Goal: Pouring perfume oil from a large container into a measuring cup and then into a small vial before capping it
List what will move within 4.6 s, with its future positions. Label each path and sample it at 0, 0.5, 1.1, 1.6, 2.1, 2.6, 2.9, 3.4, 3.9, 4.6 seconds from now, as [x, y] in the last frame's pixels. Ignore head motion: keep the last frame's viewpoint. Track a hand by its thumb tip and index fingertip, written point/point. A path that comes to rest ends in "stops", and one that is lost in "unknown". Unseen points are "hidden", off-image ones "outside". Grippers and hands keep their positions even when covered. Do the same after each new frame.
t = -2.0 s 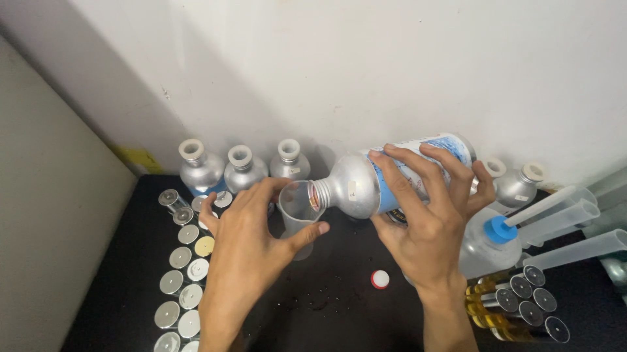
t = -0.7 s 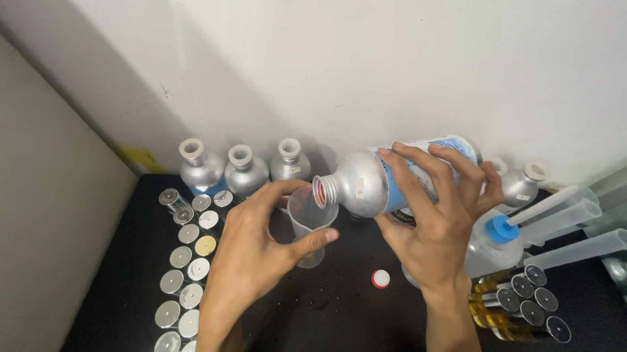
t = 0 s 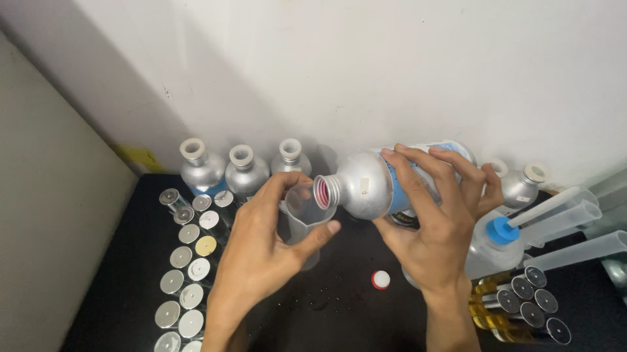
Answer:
left hand: [336, 227]/[311, 190] [314, 240]/[312, 192] [321, 237]/[314, 184] [324, 235]/[300, 163] [322, 237]/[309, 181] [324, 236]/[311, 183] [324, 235]/[311, 174] stops
right hand: [365, 185]/[384, 159] [366, 185]/[388, 158] [373, 183]/[387, 158] [377, 183]/[385, 157] [384, 190]/[385, 159] stops

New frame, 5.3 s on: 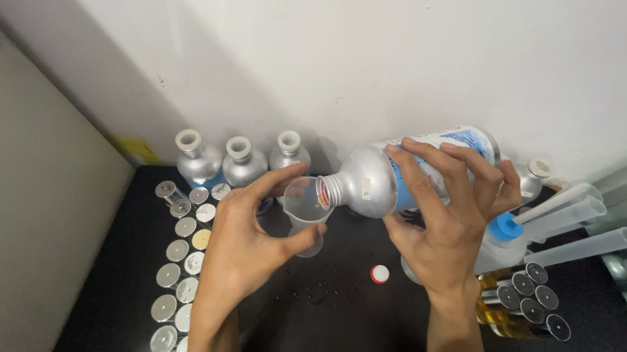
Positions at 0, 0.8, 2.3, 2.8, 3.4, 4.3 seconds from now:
open aluminium bottle with blue and white label: [412, 174] [410, 176] [410, 177] [410, 177] [410, 179] [402, 193]
right hand: [390, 183]/[388, 155] [387, 187]/[385, 156] [391, 190]/[383, 157] [391, 191]/[383, 157] [383, 186]/[384, 158] [364, 207]/[426, 157]

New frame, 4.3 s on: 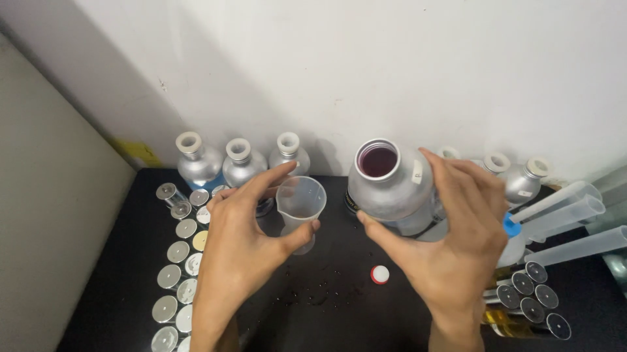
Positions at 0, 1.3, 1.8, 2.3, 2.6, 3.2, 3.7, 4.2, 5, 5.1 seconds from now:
open aluminium bottle with blue and white label: [397, 191] [331, 197] stops
clear plastic measuring cup: [300, 211] [289, 219] [301, 220] [351, 225] [378, 236] [434, 250] [440, 249] [446, 247] [458, 247] [457, 247]
left hand: [316, 231]/[299, 166] [298, 233]/[290, 171] [315, 231]/[300, 171] [363, 250]/[356, 172] [404, 270]/[399, 193] [453, 281]/[435, 229] [450, 278]/[438, 214] [455, 273]/[440, 205] [464, 272]/[454, 219] [461, 271]/[450, 218]
right hand: [361, 206]/[421, 156] [320, 220]/[350, 183] [334, 219]/[358, 206] [348, 262]/[372, 251] [384, 272]/[375, 230] [440, 282]/[498, 269] [452, 265]/[511, 242] [451, 263]/[497, 262] [455, 262]/[499, 252] [454, 261]/[498, 257]

